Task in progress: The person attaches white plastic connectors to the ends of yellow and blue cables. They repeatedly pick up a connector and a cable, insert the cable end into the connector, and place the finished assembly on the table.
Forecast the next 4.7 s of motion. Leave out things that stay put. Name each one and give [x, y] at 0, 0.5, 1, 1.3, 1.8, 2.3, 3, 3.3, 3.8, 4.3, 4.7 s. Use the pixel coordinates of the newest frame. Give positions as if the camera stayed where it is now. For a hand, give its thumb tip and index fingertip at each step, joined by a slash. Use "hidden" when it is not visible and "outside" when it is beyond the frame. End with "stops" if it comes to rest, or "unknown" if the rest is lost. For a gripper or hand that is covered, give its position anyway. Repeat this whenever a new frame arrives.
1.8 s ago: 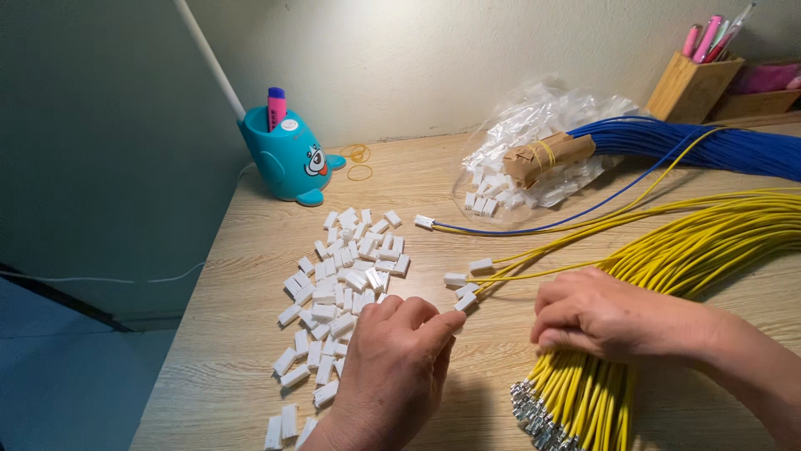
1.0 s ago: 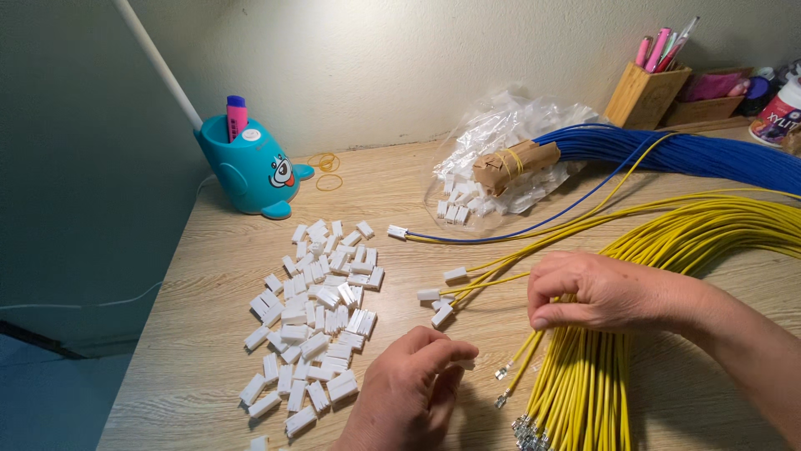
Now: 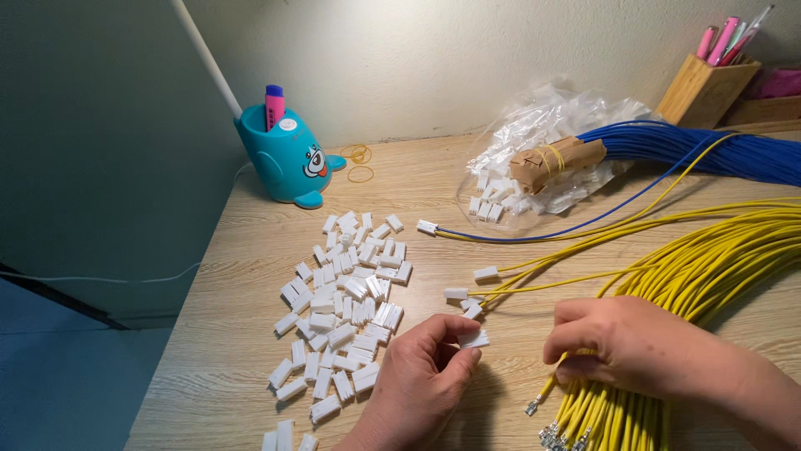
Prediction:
white plastic connector: [473, 338] [463, 329] [450, 316] [447, 320] [462, 329] [466, 331] [476, 339] [478, 338] [481, 340] [475, 327] [472, 331]
yellow cable with metal terminal: [548, 383] [505, 309] [510, 318] [502, 333] [499, 332] [498, 333] [487, 343] [490, 340] [492, 345] [496, 330] [495, 336]
left hand: [475, 351]/[480, 335] [468, 341]/[468, 319] [454, 321]/[465, 291] [447, 318]/[446, 308] [452, 314]/[457, 318] [456, 317]/[458, 330] [467, 330]/[463, 332] [473, 331]/[466, 334] [477, 333]/[469, 334] [476, 338]/[476, 316] [480, 345]/[479, 324]
right hand: [556, 376]/[557, 373] [520, 317]/[511, 314] [519, 323]/[513, 324] [511, 337]/[503, 333] [509, 339]/[501, 332] [505, 337]/[502, 329] [496, 346]/[495, 342] [497, 339]/[498, 341] [499, 344]/[502, 346] [503, 335]/[509, 337] [499, 338]/[502, 339]

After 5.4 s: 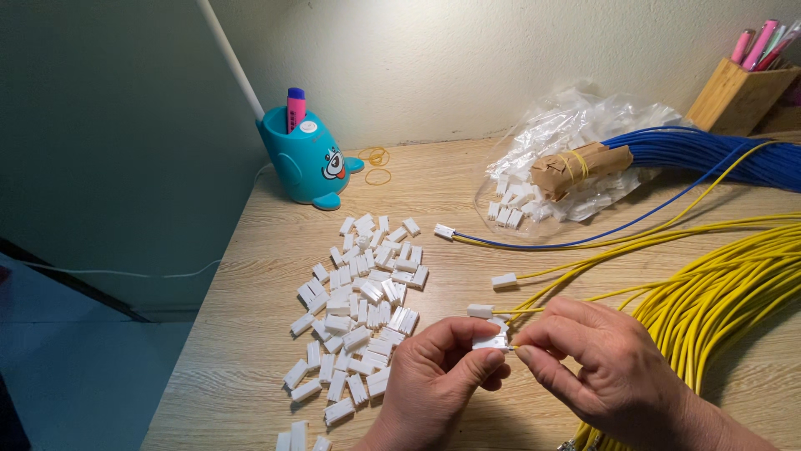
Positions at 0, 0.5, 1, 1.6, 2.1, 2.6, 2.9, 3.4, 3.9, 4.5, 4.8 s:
yellow cable with metal terminal: [514, 348] [519, 352] [514, 356] [511, 351] [509, 361] [513, 318] stops
white plastic connector: hidden hidden hidden hidden hidden [376, 383] [382, 384] [386, 376] [389, 368] [487, 337] [478, 329]
yellow cable with metal terminal: hidden hidden hidden hidden hidden hidden hidden [583, 429] [580, 426] [547, 313] [542, 320]
left hand: [501, 351]/[499, 334] [506, 360]/[504, 340] [505, 367]/[498, 347] [495, 361]/[493, 338] [504, 371]/[497, 349] [391, 314]/[396, 303] [382, 405]/[379, 385] [373, 379]/[387, 369] [375, 399]/[398, 375] [485, 337]/[481, 319] [471, 327]/[472, 316]
right hand: [521, 350]/[524, 354] [522, 354]/[525, 357] [519, 362]/[519, 356] [521, 361]/[519, 349] [513, 365]/[511, 361] [509, 297]/[508, 290] [550, 378]/[541, 367] [581, 419]/[590, 422] [580, 417]/[581, 414] [561, 316]/[546, 311] [552, 323]/[540, 318]

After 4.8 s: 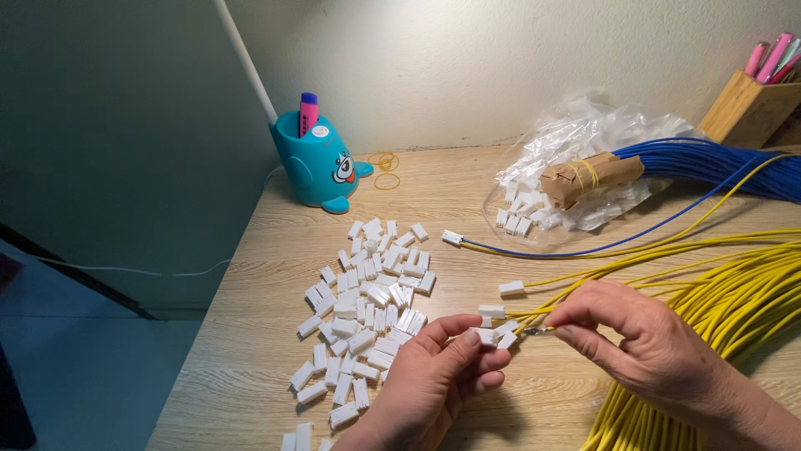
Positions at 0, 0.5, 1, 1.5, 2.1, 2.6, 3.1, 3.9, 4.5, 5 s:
white plastic connector: [484, 337] [486, 344] [504, 350] [505, 348] [507, 347] [516, 340] [517, 342] [527, 396] stops
yellow cable with metal terminal: [549, 330] [545, 332] [553, 347] [549, 346] [548, 344] [543, 341] [548, 341] [564, 377] stops
yellow cable with metal terminal: hidden hidden hidden hidden hidden hidden hidden hidden [561, 365] [547, 332]
left hand: [477, 334]/[478, 324] [493, 353]/[493, 314] [498, 351]/[501, 339] [497, 349]/[505, 335] [498, 349]/[507, 334] [513, 353]/[513, 328] [518, 354]/[513, 332] [409, 377]/[401, 355] [407, 366]/[402, 363] [475, 321]/[472, 308]
right hand: [560, 333]/[548, 327] [558, 337]/[544, 330] [548, 353]/[543, 346] [546, 351]/[540, 344] [545, 349]/[539, 342] [544, 348]/[542, 340] [546, 347]/[545, 341] [583, 398]/[585, 389] [587, 355]/[587, 361] [569, 337]/[551, 332]

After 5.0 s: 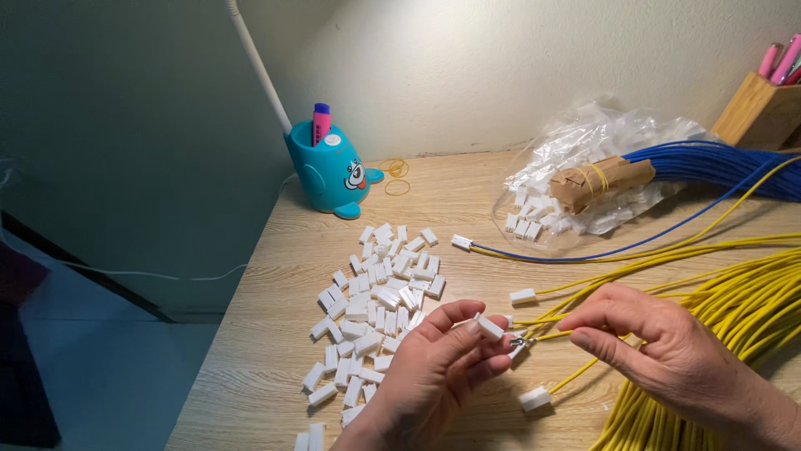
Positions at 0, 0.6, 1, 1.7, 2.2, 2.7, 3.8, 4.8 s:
white plastic connector: [489, 327] [492, 338] [492, 341] [504, 352] [505, 350] [509, 353] [490, 334] [475, 305]
yellow cable with metal terminal: [554, 335] [552, 337] [550, 342] [551, 348] [547, 352] [551, 356] [538, 334] [519, 301]
left hand: [482, 322]/[479, 310] [491, 340]/[487, 317] [499, 352]/[503, 307] [498, 353]/[507, 341] [494, 346]/[507, 334] [501, 354]/[510, 336] [474, 346]/[480, 314] [380, 368]/[386, 368]
right hand: [576, 339]/[559, 334] [572, 343]/[555, 334] [570, 349]/[554, 338] [568, 353]/[556, 338] [565, 357]/[559, 349] [562, 359]/[560, 355] [564, 373]/[549, 349] [553, 357]/[559, 363]

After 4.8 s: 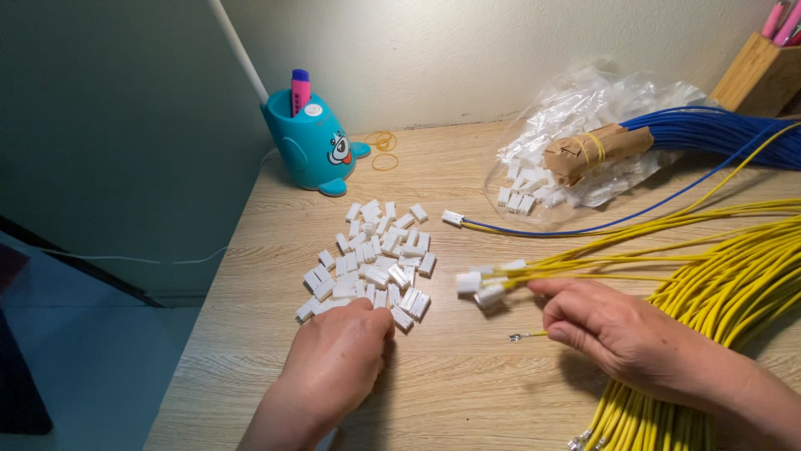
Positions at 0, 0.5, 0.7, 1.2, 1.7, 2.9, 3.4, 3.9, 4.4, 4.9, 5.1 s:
white plastic connector: hidden hidden [466, 314] [486, 296] [492, 301] [509, 311] [517, 310] [521, 316] [512, 353] stops
yellow cable with metal terminal: [538, 335] [540, 303] [551, 285] [550, 295] [544, 303] [547, 312] [550, 305] [546, 316] [551, 344] stops
left hand: [371, 348]/[378, 349] [396, 338]/[404, 335] [470, 330]/[474, 310] [483, 296]/[481, 285] [489, 302]/[490, 292] [517, 317]/[505, 307] [524, 317]/[513, 304] [529, 321]/[515, 309] [426, 322]/[419, 298] [405, 304]/[405, 315] [402, 314]/[412, 324]
right hand: [549, 332]/[555, 338] [558, 303]/[551, 300] [567, 293]/[559, 289] [567, 304]/[558, 297] [560, 308]/[556, 308] [552, 317]/[556, 311] [559, 312]/[553, 303] [549, 318]/[549, 314] [583, 416]/[587, 408] [575, 343]/[580, 349] [559, 349]/[564, 353]

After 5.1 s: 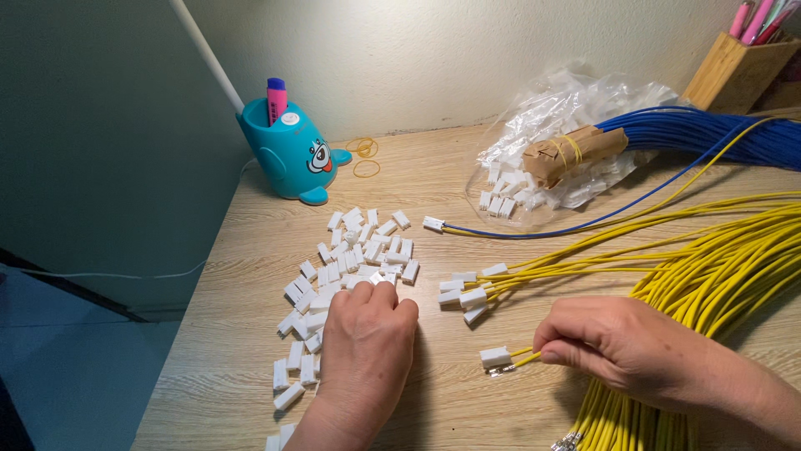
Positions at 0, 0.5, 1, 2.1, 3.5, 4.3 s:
white plastic connector: hidden [441, 324] [480, 333] [487, 339] [493, 344] [497, 345]
yellow cable with metal terminal: [528, 360] [511, 316] [531, 327] [521, 335] [517, 341] [515, 345]
bunch of yellow cables with white connectors: [533, 273] [530, 254] stops
left hand: [386, 324]/[396, 333] [428, 336]/[438, 317] [486, 347]/[490, 322] [501, 353]/[493, 327] [509, 355]/[500, 332] [513, 357]/[504, 333]
right hand: [542, 353]/[547, 356] [525, 314]/[528, 320] [546, 327]/[548, 328] [535, 333]/[541, 333] [524, 345]/[523, 342] [521, 346]/[526, 346]

